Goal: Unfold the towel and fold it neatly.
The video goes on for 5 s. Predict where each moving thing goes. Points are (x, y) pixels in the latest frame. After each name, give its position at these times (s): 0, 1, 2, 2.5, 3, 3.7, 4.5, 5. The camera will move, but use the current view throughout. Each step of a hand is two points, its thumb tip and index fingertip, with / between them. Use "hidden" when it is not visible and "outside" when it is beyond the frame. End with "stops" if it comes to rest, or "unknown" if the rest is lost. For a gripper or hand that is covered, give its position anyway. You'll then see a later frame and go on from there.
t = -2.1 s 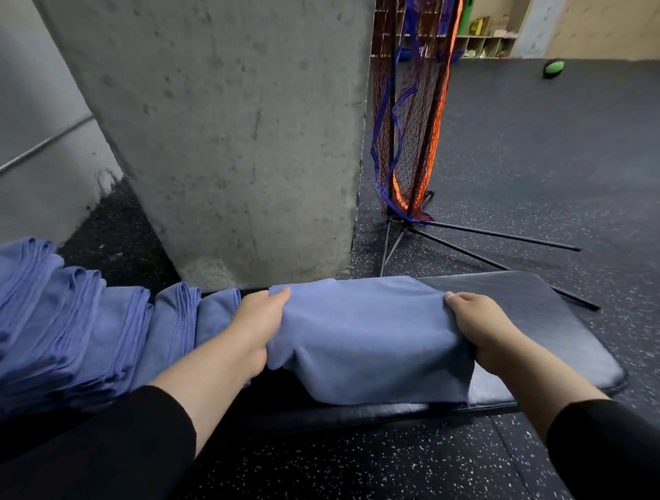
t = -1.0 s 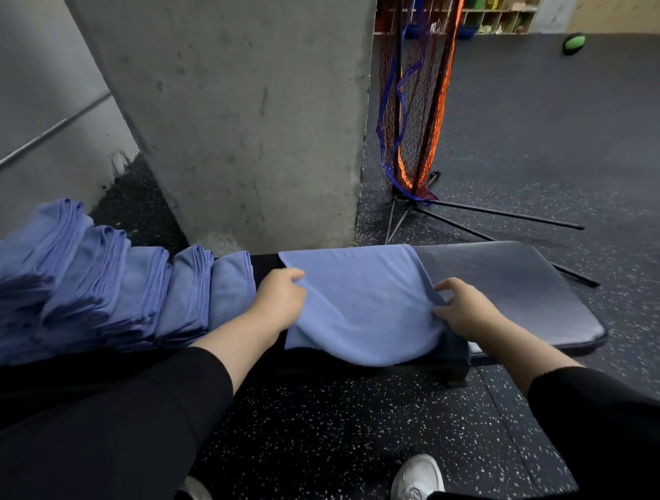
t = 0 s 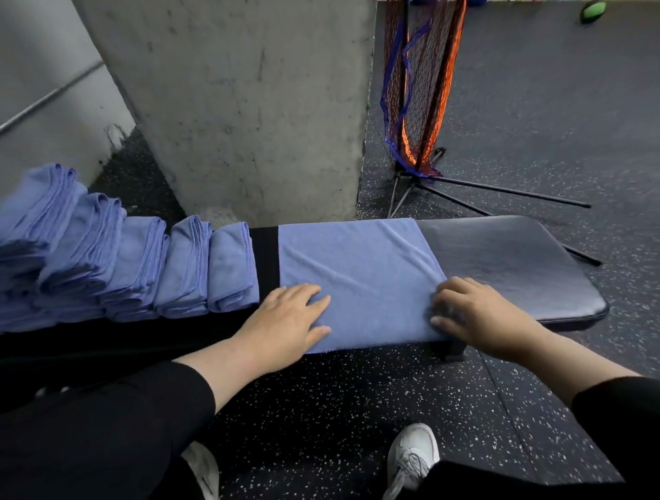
blue towel: (359, 282) (363, 300) (359, 285) (363, 285) (352, 277) (361, 298) (355, 300) (360, 293)
left hand: (327, 330)/(323, 300) (302, 326)/(273, 337) (303, 255)/(299, 264) (297, 262)/(288, 261) (302, 232)/(303, 244) (310, 255)/(301, 263) (303, 256)/(301, 267) (285, 209)/(273, 218)
right hand: (432, 324)/(437, 313) (461, 307)/(469, 320) (423, 259)/(430, 274) (443, 233)/(437, 243) (415, 231)/(418, 247) (442, 253)/(435, 257) (425, 268)/(425, 278) (450, 216)/(446, 233)

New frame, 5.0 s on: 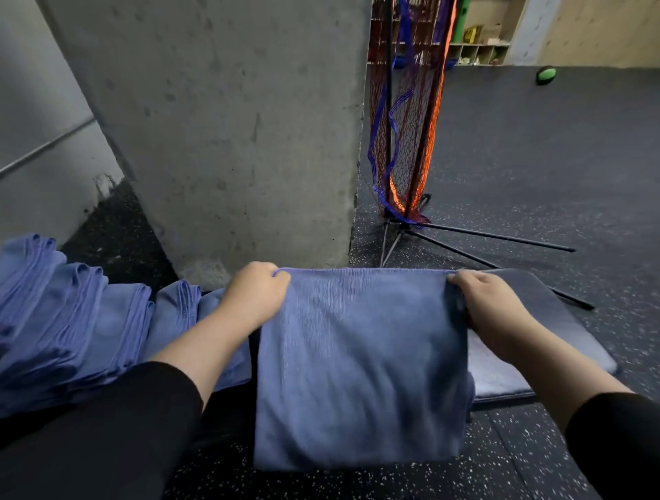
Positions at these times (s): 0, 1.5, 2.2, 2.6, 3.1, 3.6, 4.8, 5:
blue towel: (363, 366) (357, 349) (355, 316) (397, 380) (389, 338) (367, 352) (369, 332) (371, 330)
left hand: (280, 273)/(268, 285) (294, 263)/(282, 265) (158, 162)/(156, 178) (133, 198)/(144, 231) (256, 212)/(260, 218) (353, 343)/(343, 311) (324, 375)/(337, 371) (295, 361)/(300, 369)
right hand: (451, 280)/(450, 297) (431, 273)/(448, 276) (592, 124)/(577, 126) outside (503, 192)/(498, 199) (378, 336)/(389, 307) (420, 379)/(426, 379) (458, 389)/(443, 373)

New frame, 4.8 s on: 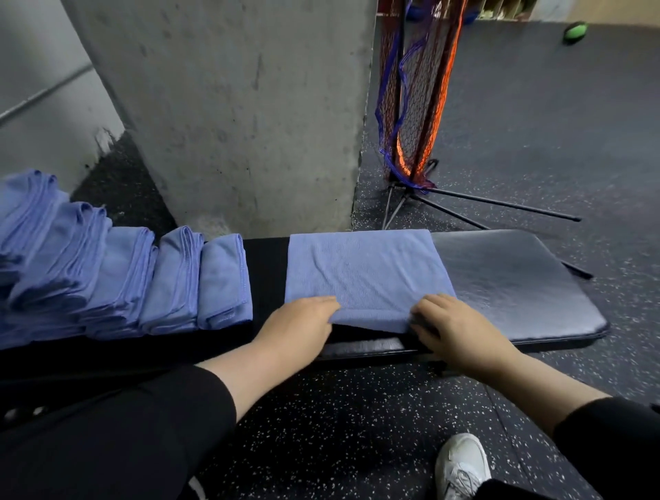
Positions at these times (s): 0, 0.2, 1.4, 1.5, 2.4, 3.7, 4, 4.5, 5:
blue towel: (367, 280) (369, 279) (378, 299) (377, 301) (377, 300) (351, 285) (351, 287) (348, 280) (348, 270)
left hand: (322, 318)/(335, 316) (294, 304)/(299, 311) (308, 247)/(301, 254) (315, 241)/(306, 236) (368, 328)/(372, 297) (343, 304)/(340, 271) (337, 333)/(340, 293) (345, 360)/(348, 306) (326, 301)/(326, 304)
right hand: (414, 324)/(419, 325) (449, 336)/(436, 321) (442, 261)/(454, 272) (435, 265)/(450, 259) (382, 273)/(382, 252) (390, 327)/(386, 319) (401, 350)/(391, 327) (396, 315)/(394, 316) (391, 315)/(390, 302)

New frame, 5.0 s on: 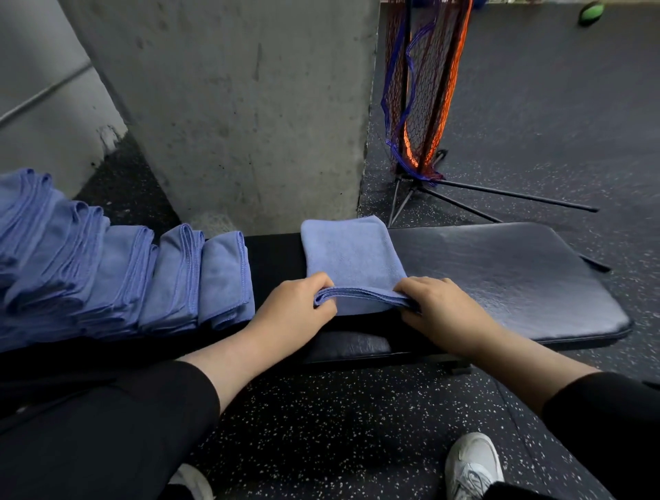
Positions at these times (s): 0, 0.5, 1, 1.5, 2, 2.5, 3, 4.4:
blue towel: (353, 268) (363, 307) (362, 289) (360, 293) (359, 291) (356, 291) (361, 280) (183, 259)
left hand: (330, 300)/(330, 304) (321, 290)/(302, 302) (320, 245)/(315, 243) (352, 298)/(351, 264) (356, 321)/(347, 286) (324, 295)/(308, 301) (347, 290)/(344, 266) (157, 289)/(139, 263)
right hand: (399, 314)/(397, 301) (399, 299)/(401, 303) (395, 261)/(403, 270) (368, 297)/(365, 266) (378, 339)/(376, 304) (390, 317)/(387, 302) (380, 277)/(378, 273) (184, 218)/(194, 226)

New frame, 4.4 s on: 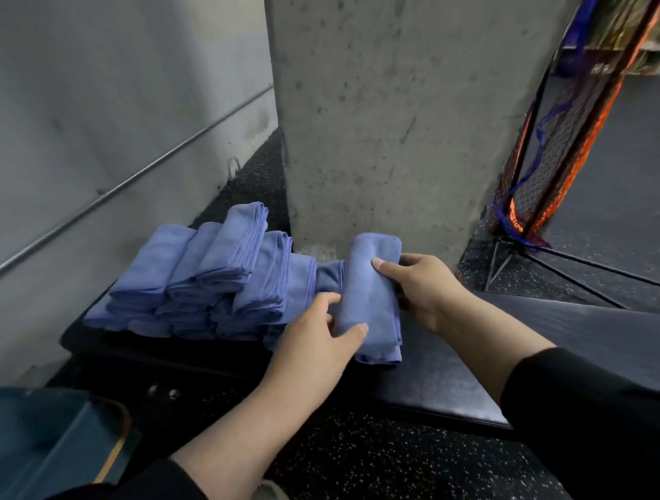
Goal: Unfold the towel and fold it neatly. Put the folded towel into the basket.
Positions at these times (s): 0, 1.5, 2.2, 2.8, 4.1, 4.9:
blue towel: (371, 297) hidden hidden hidden (325, 305) (325, 305)
teal plastic basket with orange handles: (57, 441) (57, 441) (44, 454) (11, 457) (504, 204) (596, 326)
left hand: (363, 322)/(344, 295) outside outside outside (277, 151)/(310, 123) (487, 260)/(492, 254)
right hand: (371, 261)/(372, 268) outside/(39, 367) (39, 461)/(54, 453) (54, 417)/(47, 418) outside outside

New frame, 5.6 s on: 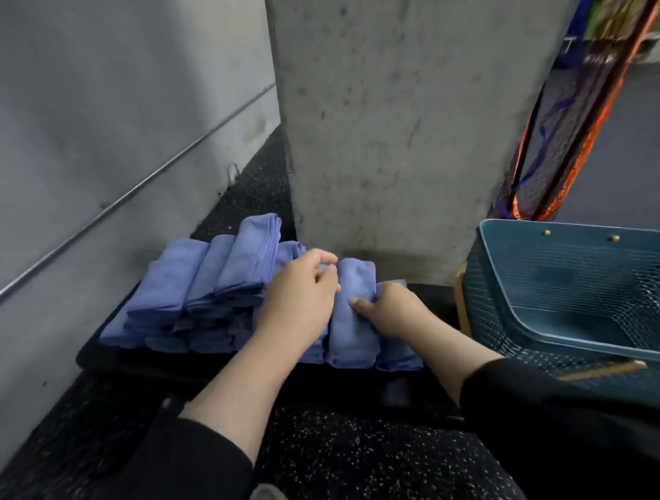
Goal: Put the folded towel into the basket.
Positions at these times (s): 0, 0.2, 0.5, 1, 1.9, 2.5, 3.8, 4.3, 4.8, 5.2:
blue towel: (354, 311) (349, 312) (356, 300) (399, 280) (514, 325) (506, 337) hidden hidden hidden hidden
blue towel: hidden hidden (345, 349) (345, 349) (345, 349) (345, 349) (345, 349) (337, 309) (343, 234) (449, 190)
left hand: (326, 267)/(340, 263) (320, 268)/(334, 265) (326, 257)/(332, 253) (401, 222)/(391, 232) (498, 266)/(478, 286) (461, 226)/(455, 254) (322, 228)/(325, 245) (325, 218)/(327, 236) (358, 248)/(342, 234) (429, 236)/(416, 226)
right hand: (349, 299)/(374, 309) (339, 302)/(363, 308) (359, 290)/(362, 295) (401, 252)/(404, 249) (519, 313)/(521, 322) (503, 303)/(528, 321) (343, 289)/(357, 265) (346, 285)/(345, 275) (369, 209)/(374, 178) (421, 184)/(413, 197)

